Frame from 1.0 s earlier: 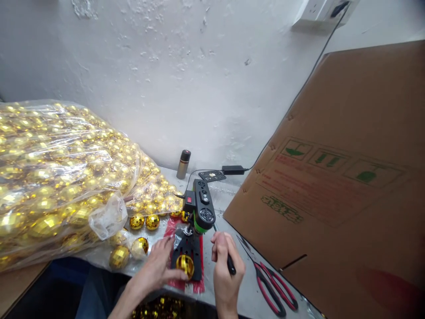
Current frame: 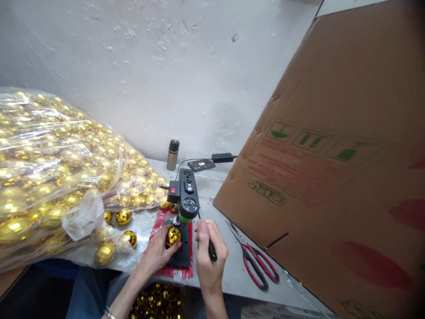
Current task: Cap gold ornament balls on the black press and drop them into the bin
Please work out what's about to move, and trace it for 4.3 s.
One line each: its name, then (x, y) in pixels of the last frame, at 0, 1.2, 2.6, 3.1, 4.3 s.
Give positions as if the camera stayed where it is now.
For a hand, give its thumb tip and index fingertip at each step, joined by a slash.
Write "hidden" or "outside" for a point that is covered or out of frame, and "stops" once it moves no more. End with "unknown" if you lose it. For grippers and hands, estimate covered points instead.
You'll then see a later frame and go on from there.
black press lever handle: (210, 246) (211, 244) (203, 261) (197, 260) (209, 250)
gold ornament ball: (127, 240) (127, 240) (127, 240) (127, 240) (160, 231)
left hand: (177, 242)/(173, 226) (179, 246)/(178, 228) (180, 248)/(180, 232) (181, 248)/(180, 230) (163, 229)/(162, 222)
right hand: (203, 224)/(194, 237) (203, 221)/(195, 237) (201, 244)/(189, 254) (195, 247)/(186, 256) (202, 227)/(193, 238)

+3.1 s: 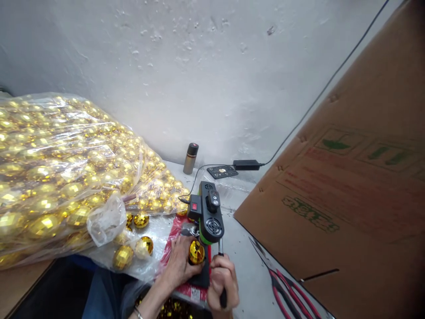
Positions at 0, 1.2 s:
black press lever handle: (222, 288) (243, 284)
gold ornament ball: (144, 247) (179, 243)
left hand: (199, 262)/(198, 242) (181, 240)/(178, 231)
right hand: (220, 272)/(209, 279) (232, 252)/(221, 264)

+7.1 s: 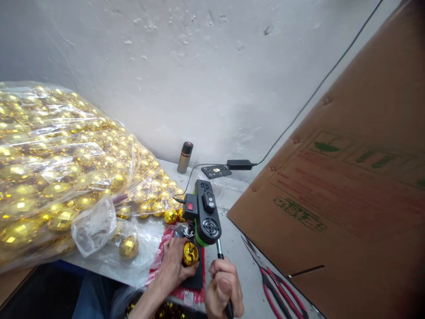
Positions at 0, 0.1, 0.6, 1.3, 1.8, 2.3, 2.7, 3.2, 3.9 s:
black press lever handle: (226, 297) (226, 296) (217, 287) (228, 277) (230, 276) (233, 273) (233, 279) (222, 292) (222, 291)
gold ornament ball: (190, 254) (191, 253) (191, 253) (179, 317) hidden hidden hidden hidden hidden
gold ornament ball: (171, 216) (171, 216) (171, 216) (171, 216) (166, 222) (186, 248) (188, 251) stops
left hand: (191, 264)/(191, 244) (191, 263)/(190, 243) (194, 260)/(191, 242) (177, 248)/(171, 227) (173, 221)/(168, 215) (188, 257)/(184, 238) (189, 259)/(189, 239) (190, 263)/(191, 243) (190, 263)/(191, 244)
right hand: (223, 277)/(211, 286) (223, 277)/(210, 286) (218, 277)/(205, 285) (224, 266)/(212, 274) (228, 261)/(214, 274) (234, 256)/(219, 272) (234, 259)/(218, 273) (221, 274)/(208, 283) (220, 275)/(207, 280)

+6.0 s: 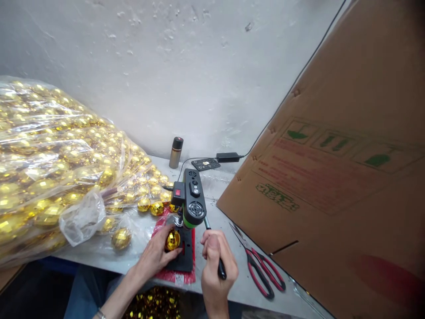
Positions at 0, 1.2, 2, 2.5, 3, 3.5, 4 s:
black press lever handle: (218, 261) (210, 270) (209, 270) (208, 267) (218, 258) (213, 263) (216, 261)
gold ornament ball: (157, 208) (157, 208) (157, 208) (157, 208) (157, 208) (159, 203) (171, 233)
left hand: (175, 248)/(176, 227) (185, 250)/(181, 237) (184, 248)/(182, 234) (184, 246)/(181, 234) (181, 251)/(179, 232) (157, 210)/(165, 200) (168, 230)/(168, 225)
right hand: (211, 238)/(201, 252) (206, 254)/(195, 262) (205, 253)/(194, 261) (205, 253)/(193, 262) (210, 238)/(200, 250) stops

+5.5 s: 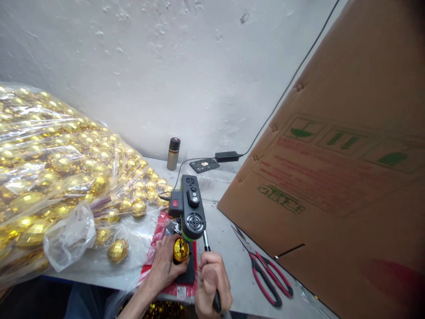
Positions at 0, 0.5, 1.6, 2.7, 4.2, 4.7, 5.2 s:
black press lever handle: (213, 287) (212, 287) (223, 280) (223, 274) (219, 268) stops
gold ornament ball: (138, 208) (138, 208) (138, 208) (165, 240) hidden hidden hidden
left hand: (185, 258)/(182, 242) (184, 258)/(182, 242) (182, 266)/(179, 242) (169, 232)/(167, 227) (134, 228)/(140, 222) (135, 208)/(138, 200) (147, 221)/(145, 210)
right hand: (208, 268)/(196, 280) (210, 269)/(197, 280) (211, 257)/(199, 268) (215, 248)/(203, 266) unknown

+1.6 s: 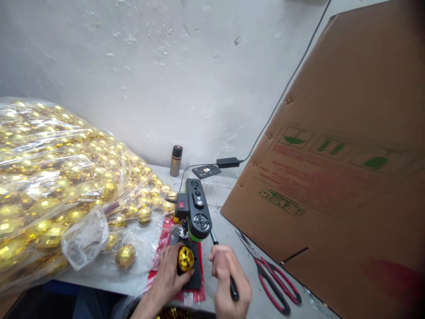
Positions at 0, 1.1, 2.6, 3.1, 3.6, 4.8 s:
black press lever handle: (229, 280) (228, 272) (224, 267) stops
gold ornament ball: (144, 214) (171, 243) hidden hidden hidden hidden
gold ornament ball: hidden hidden hidden hidden (146, 224) (181, 254)
left hand: (187, 272)/(183, 248) (174, 237)/(171, 232) (140, 233)/(145, 228) (140, 214)/(143, 206) (153, 227)/(150, 216) (184, 264)/(182, 242)
right hand: (216, 258)/(206, 269) (220, 248)/(210, 265) unknown

